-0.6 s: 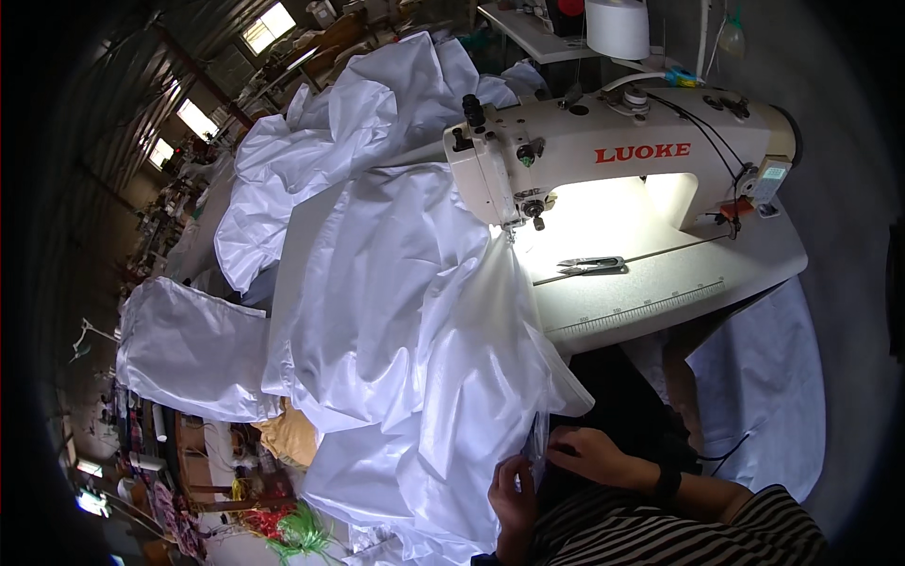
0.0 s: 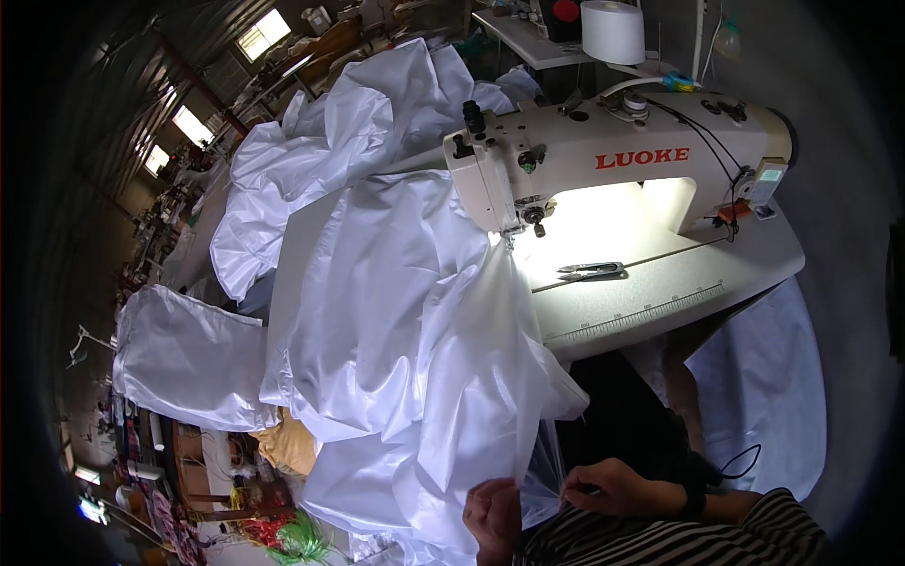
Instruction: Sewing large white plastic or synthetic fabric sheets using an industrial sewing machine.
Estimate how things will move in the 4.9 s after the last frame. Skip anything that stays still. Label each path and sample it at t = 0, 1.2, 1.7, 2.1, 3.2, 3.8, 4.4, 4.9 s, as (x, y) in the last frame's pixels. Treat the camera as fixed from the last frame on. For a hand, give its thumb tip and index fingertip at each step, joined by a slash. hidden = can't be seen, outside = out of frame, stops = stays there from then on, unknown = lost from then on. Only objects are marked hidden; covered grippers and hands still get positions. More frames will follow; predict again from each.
large white fabric sheet: (421, 354) (426, 340) (414, 336) (413, 335) (414, 316) (405, 300) stops
left hand: (512, 484)/(509, 476) (529, 456)/(525, 459) (539, 458)/(541, 457) (547, 462)/(544, 469) (474, 371)/(459, 342) (431, 273)/(425, 255) unknown
right hand: (566, 498)/(567, 491) (562, 435)/(554, 423) (487, 464)/(480, 467) (496, 437)/(485, 436) (551, 372)/(544, 332) (521, 308)/(514, 278) (523, 304)/(513, 273) (529, 330)/(524, 307)

